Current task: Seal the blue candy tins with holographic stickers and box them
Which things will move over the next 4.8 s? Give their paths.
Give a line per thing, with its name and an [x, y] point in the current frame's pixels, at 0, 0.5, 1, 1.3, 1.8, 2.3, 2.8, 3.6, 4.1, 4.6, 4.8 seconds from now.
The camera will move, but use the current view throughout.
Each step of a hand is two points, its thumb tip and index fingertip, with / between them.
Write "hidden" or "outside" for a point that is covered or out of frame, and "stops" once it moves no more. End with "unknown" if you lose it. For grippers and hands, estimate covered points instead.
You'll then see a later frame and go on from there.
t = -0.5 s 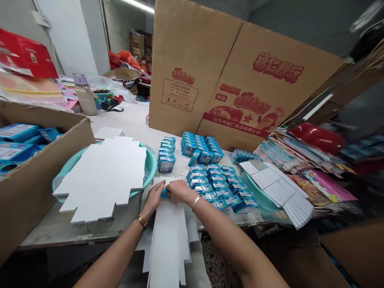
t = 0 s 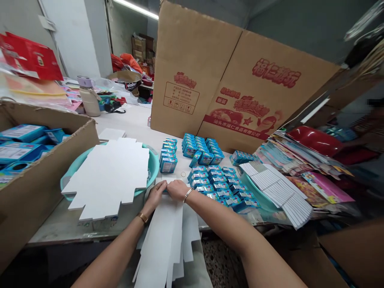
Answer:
white and blue folding display tray: [161, 238] [147, 237] [149, 232] [149, 229] [152, 224] [150, 230] [193, 239] [172, 237] [182, 246] [181, 242] [181, 241]
left hand: [166, 182]/[169, 182] [162, 204]/[162, 199] [157, 212]/[156, 203] [140, 217]/[144, 217] [140, 218]/[146, 213] [134, 224]/[141, 221] [151, 268]/[124, 226] [162, 209]/[160, 195] [170, 214]/[176, 212] [169, 213]/[171, 218] [169, 214]/[171, 219]
right hand: [167, 195]/[168, 189] [171, 201]/[172, 195] [165, 205]/[163, 198] [164, 201]/[162, 200] [165, 202]/[161, 202] [163, 206]/[159, 205] [213, 242]/[199, 221] [176, 202]/[175, 199] [177, 221]/[178, 216] unknown

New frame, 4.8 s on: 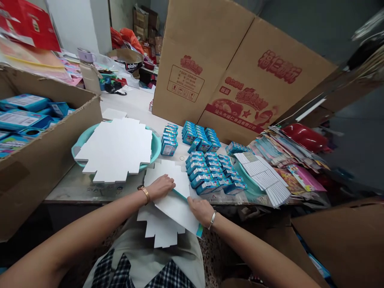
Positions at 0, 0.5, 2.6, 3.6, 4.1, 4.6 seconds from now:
white and blue folding display tray: [178, 210] [181, 206] [159, 201] [157, 199] [170, 190] [161, 201]
left hand: [169, 188]/[170, 192] [179, 178]/[180, 163] [151, 193]/[158, 188] [144, 191]/[149, 193] [161, 191]/[159, 179] [196, 144]/[197, 150]
right hand: [193, 204]/[190, 204] [186, 188]/[187, 169] [177, 181]/[178, 178] [168, 184]/[166, 185] [199, 189]/[201, 179] [210, 187]/[217, 172]

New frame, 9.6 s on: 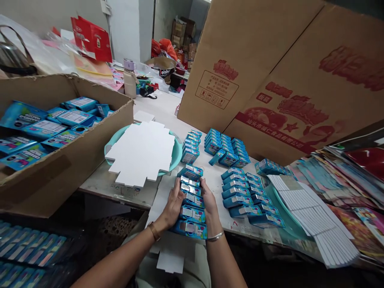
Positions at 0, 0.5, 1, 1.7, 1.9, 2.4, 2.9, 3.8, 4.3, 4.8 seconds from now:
white and blue folding display tray: [183, 220] [184, 221] [181, 221] [182, 220] [184, 219] [184, 227] [187, 219] [191, 215] [225, 214] [225, 203]
row of blue candy tins: [191, 202] [190, 202] [189, 203] [190, 202] [190, 201] [192, 200] [193, 205] [196, 202] [232, 199] [229, 190]
left hand: [183, 191]/[179, 178] [184, 196]/[181, 180] [178, 173]/[182, 169] [179, 174]/[183, 170] [175, 182]/[176, 175] [168, 192]/[177, 184] [176, 192]/[179, 181] [185, 204]/[182, 194] [221, 207]/[213, 192] [231, 201]/[218, 186]
right hand: [201, 176]/[192, 177] [195, 177]/[195, 174] [201, 171]/[192, 170] [196, 174]/[193, 171] [201, 183]/[204, 168] [181, 191]/[185, 176] [184, 183]/[189, 169] [202, 221]/[204, 202] [238, 218]/[239, 202] [236, 205]/[235, 194]

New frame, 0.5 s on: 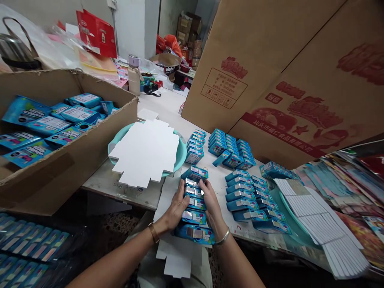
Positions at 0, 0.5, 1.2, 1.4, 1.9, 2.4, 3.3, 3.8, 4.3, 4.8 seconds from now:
white and blue folding display tray: [187, 224] [184, 223] [185, 222] [187, 222] [188, 230] [191, 222] [195, 218] [231, 218] [229, 206] [238, 172]
row of blue candy tins: [194, 205] [193, 205] [194, 204] [195, 204] [196, 203] [198, 208] [201, 205] [239, 204] [234, 194] [240, 158]
left hand: [188, 198]/[184, 181] [182, 174]/[186, 169] [183, 174]/[187, 170] [180, 184]/[180, 175] [172, 193]/[181, 184] [180, 194]/[183, 182] [190, 207]/[186, 195] [228, 212]/[218, 194] [237, 205]/[223, 188] [253, 174]/[227, 145]
right hand: [200, 179]/[200, 175] [206, 172]/[196, 171] [200, 176]/[197, 172] [207, 185]/[210, 170] [186, 193]/[190, 177] [188, 185]/[194, 170] [207, 226]/[208, 205] [245, 224]/[245, 207] [241, 209]/[240, 198] [232, 173]/[232, 163]

